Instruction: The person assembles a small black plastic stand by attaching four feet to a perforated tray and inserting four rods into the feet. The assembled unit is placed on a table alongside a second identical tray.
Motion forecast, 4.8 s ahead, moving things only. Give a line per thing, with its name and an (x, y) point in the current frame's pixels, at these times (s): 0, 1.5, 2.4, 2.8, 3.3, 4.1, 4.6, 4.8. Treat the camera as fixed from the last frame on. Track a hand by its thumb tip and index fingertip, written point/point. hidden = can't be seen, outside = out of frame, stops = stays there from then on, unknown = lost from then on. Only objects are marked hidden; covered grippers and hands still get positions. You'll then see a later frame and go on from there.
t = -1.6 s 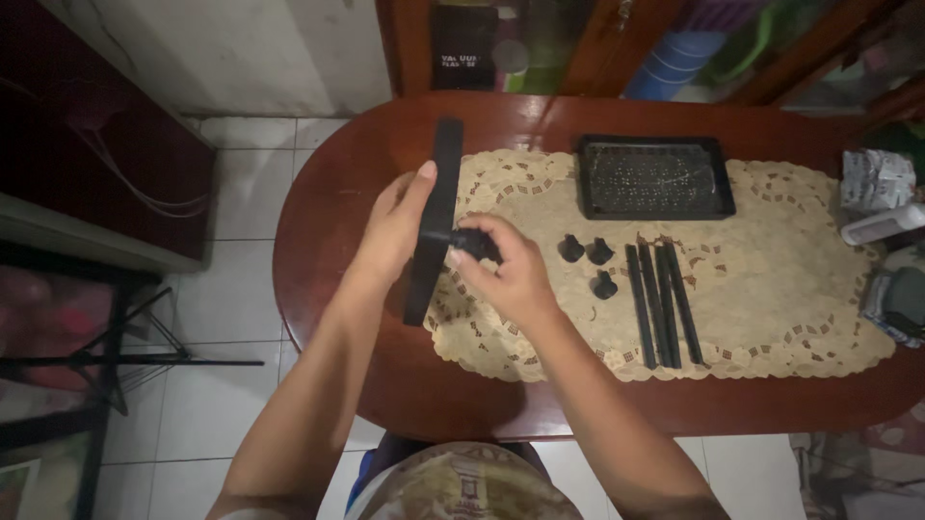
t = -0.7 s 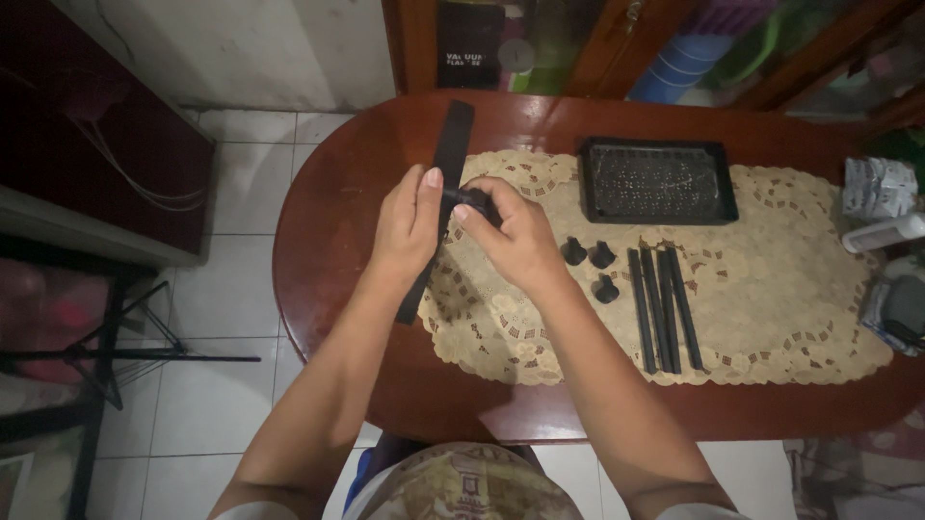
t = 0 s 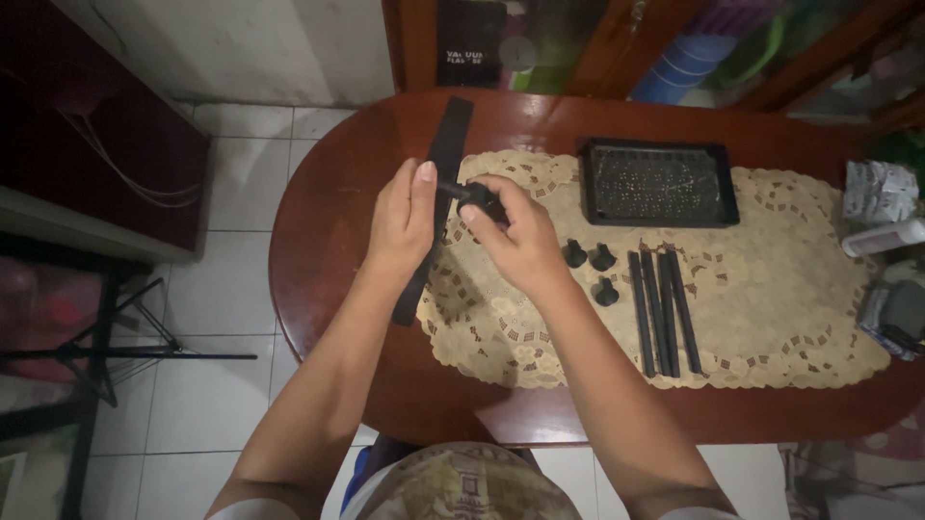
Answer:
black perforated plastic tray: (438, 209) (432, 208) (432, 210) (433, 211) (446, 215) (446, 196) (453, 191) (463, 186)
black plastic caster foot: (480, 201) (566, 283) (565, 285) hidden hidden (566, 289) stops
left hand: (427, 169)/(429, 181) (415, 162)/(416, 181) (416, 167)/(410, 166) (425, 167)/(423, 165) (464, 189)/(455, 197) (342, 183)/(317, 179) (331, 207)/(331, 200) (340, 200)/(335, 196)
right hand: (469, 213)/(476, 187) (564, 281)/(572, 293) (568, 280)/(583, 295) (504, 184)/(513, 183) (446, 153)/(474, 166) (543, 175)/(534, 167) (573, 178)/(561, 180) (586, 188)/(574, 189)

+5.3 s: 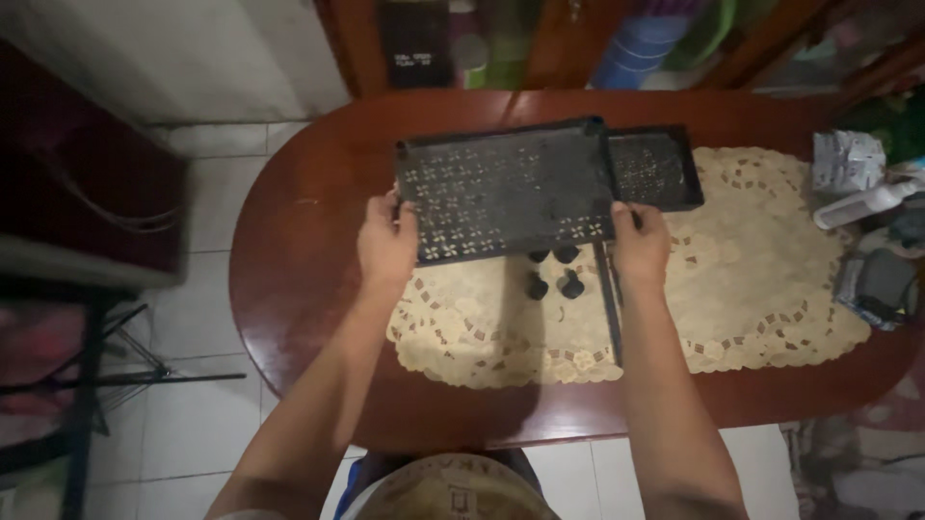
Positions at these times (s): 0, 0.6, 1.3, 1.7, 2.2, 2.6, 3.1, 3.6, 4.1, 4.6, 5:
black perforated plastic tray: (506, 192) (597, 196) (634, 174) stops
left hand: (407, 204)/(396, 202) (508, 208)/(491, 196) (554, 180)/(538, 162) (554, 184)/(539, 170) (557, 183)/(538, 180) (511, 233)/(498, 237) (463, 291)/(456, 290) (430, 314)/(426, 314) (432, 312)/(425, 313) (479, 236)/(468, 253) (531, 196)/(517, 202)
right hand: (619, 203)/(624, 206) (691, 223)/(693, 221) (711, 208)/(714, 206) (707, 206)/(710, 203) (707, 202)/(711, 204) (654, 256)/(670, 251) (502, 339)/(509, 320) (490, 369)/(499, 337) (492, 369)/(502, 346) (620, 268)/(625, 262) (680, 217)/(687, 214)

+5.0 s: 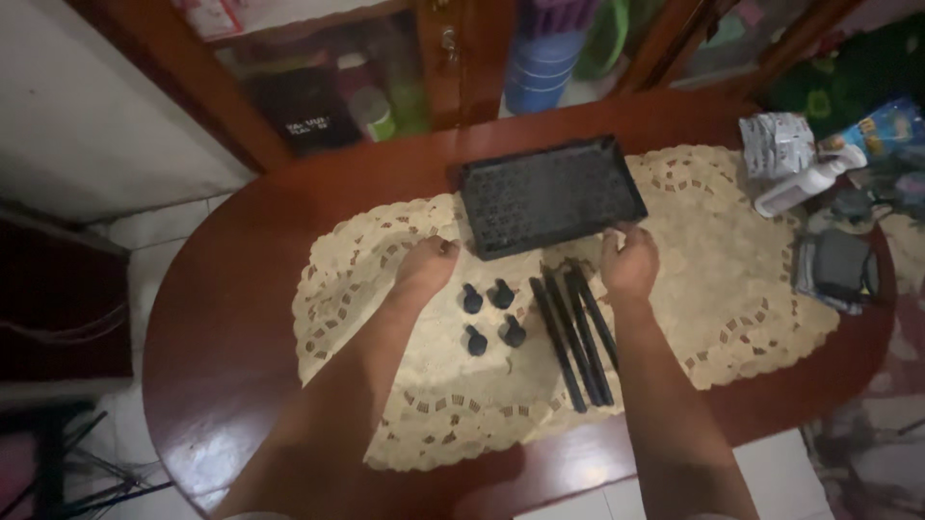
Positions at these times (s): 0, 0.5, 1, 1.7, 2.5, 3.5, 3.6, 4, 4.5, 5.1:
black perforated plastic tray: (552, 196) (549, 194) (549, 195) (488, 202) (281, 301) (304, 368) (294, 370) (261, 388) (284, 380) (295, 368)
left hand: (455, 242)/(445, 248) (478, 229)/(464, 236) (476, 231)/(468, 238) (388, 228)/(386, 204) (149, 273)/(201, 314) (248, 349)/(266, 391) (234, 340)/(221, 354) (273, 276)/(299, 270) (297, 274)/(311, 289) (266, 272)/(290, 279)
right hand: (611, 234)/(618, 228) (627, 208)/(643, 198) (634, 211)/(639, 204) (585, 199)/(593, 188) (413, 295)/(429, 248) (337, 299)/(346, 250) (329, 299)/(337, 250) (288, 302)/(287, 253) (346, 300)/(365, 255) (528, 318)/(546, 312)

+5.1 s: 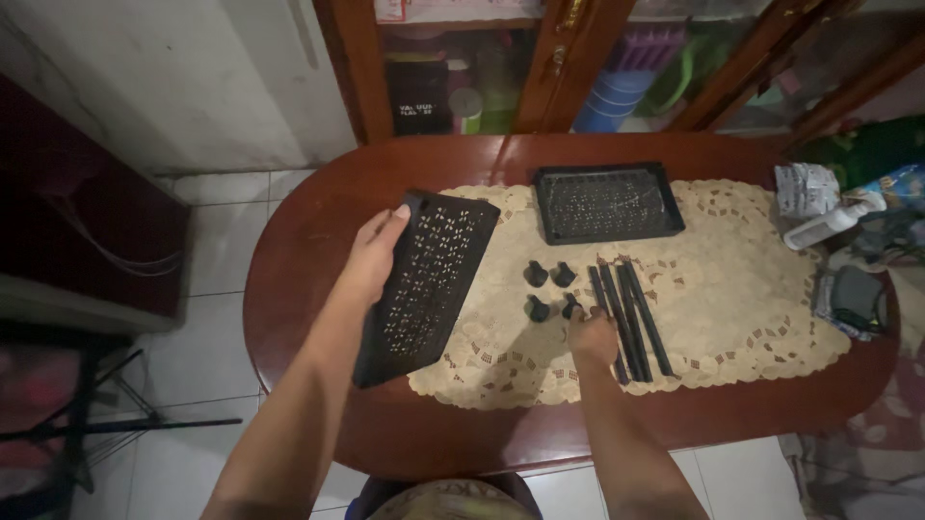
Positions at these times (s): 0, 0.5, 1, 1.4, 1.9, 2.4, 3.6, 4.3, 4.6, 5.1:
black perforated plastic tray: (428, 286) (426, 281) (422, 280) (427, 280) (426, 286) (424, 288) (417, 284) (442, 275) (446, 274) (454, 274)
black plastic caster foot: (571, 308) (565, 304) (562, 275) (489, 227) (457, 223) (458, 218) (457, 218) (430, 195) (426, 196) (394, 255)
left hand: (403, 210)/(414, 223) (404, 210)/(414, 225) (403, 207)/(414, 220) (409, 206)/(417, 216) (423, 211)/(430, 218) (433, 213)/(439, 213) (438, 207)/(437, 212) (397, 185)/(408, 196) (392, 184)/(409, 194) (384, 199)/(419, 208)
right hand: (579, 308)/(593, 308) (562, 310)/(575, 307) (552, 289)/(568, 272) (481, 245)/(493, 212) (458, 240)/(467, 204) (458, 238)/(469, 202) (457, 234)/(466, 197) (511, 233)/(508, 233) (507, 235)/(506, 236) (514, 229)/(509, 224)

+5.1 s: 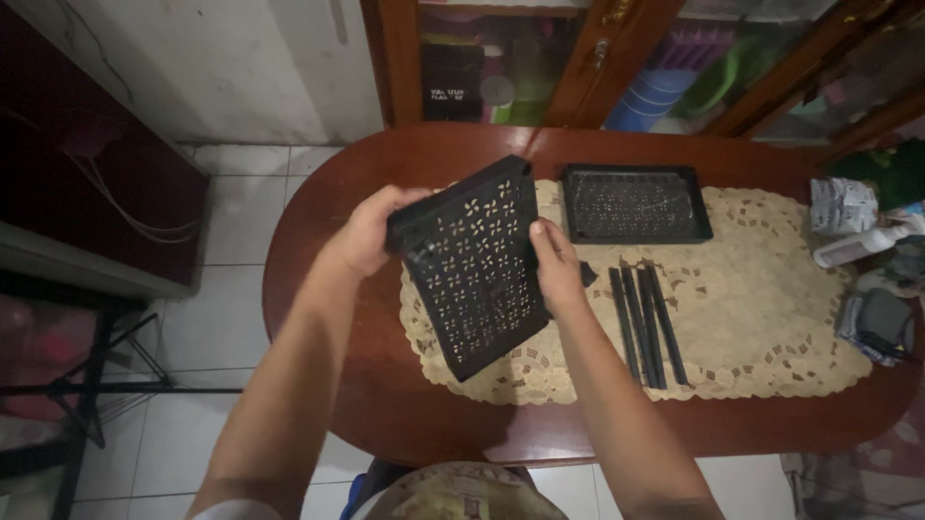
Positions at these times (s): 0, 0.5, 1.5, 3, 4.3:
black perforated plastic tray: (474, 269) (450, 280) stops
black plastic caster foot: hidden hidden (554, 270) (531, 270) (491, 231)
black plastic caster foot: (418, 248) (372, 305) (378, 320) (388, 321) (404, 326)
left hand: (408, 189)/(443, 200) (444, 189)/(452, 200) (443, 208)/(448, 218) (439, 206)/(435, 202) (455, 210)/(465, 216)
right hand: (538, 226)/(531, 220) (500, 236)/(496, 224) (543, 265)/(549, 258) (526, 275)/(535, 255) (484, 239)/(491, 212)

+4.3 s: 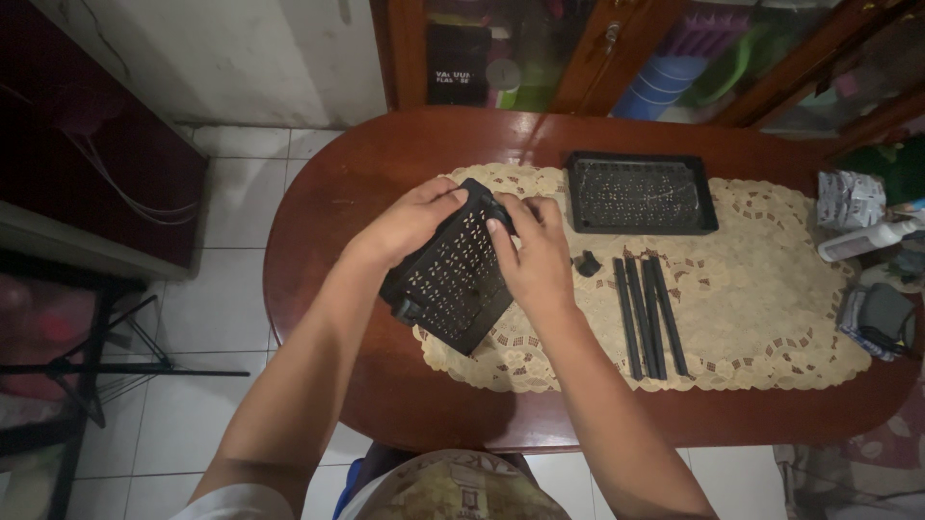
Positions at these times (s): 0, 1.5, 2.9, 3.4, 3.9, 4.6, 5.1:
black perforated plastic tray: (451, 270) (461, 267) (474, 223) (468, 254) (467, 268) (461, 275) (458, 280)
black plastic caster foot: (499, 215) (510, 211) (418, 149) (364, 267) (359, 307) hidden hidden
black plastic caster foot: (408, 311) (426, 309) (378, 294) (401, 352) (414, 372) stops
left hand: (463, 193)/(472, 200) (484, 194)/(491, 197) (376, 138)/(413, 152) (392, 165)/(404, 209) (474, 205)/(460, 212) (488, 198)/(492, 214) (478, 211)/(478, 221)
right hand: (492, 224)/(500, 195) (504, 219)/(511, 189) (588, 225)/(566, 225) (595, 216)/(581, 214) (580, 214)/(573, 213) (540, 226)/(532, 220) (538, 235)/(538, 235)

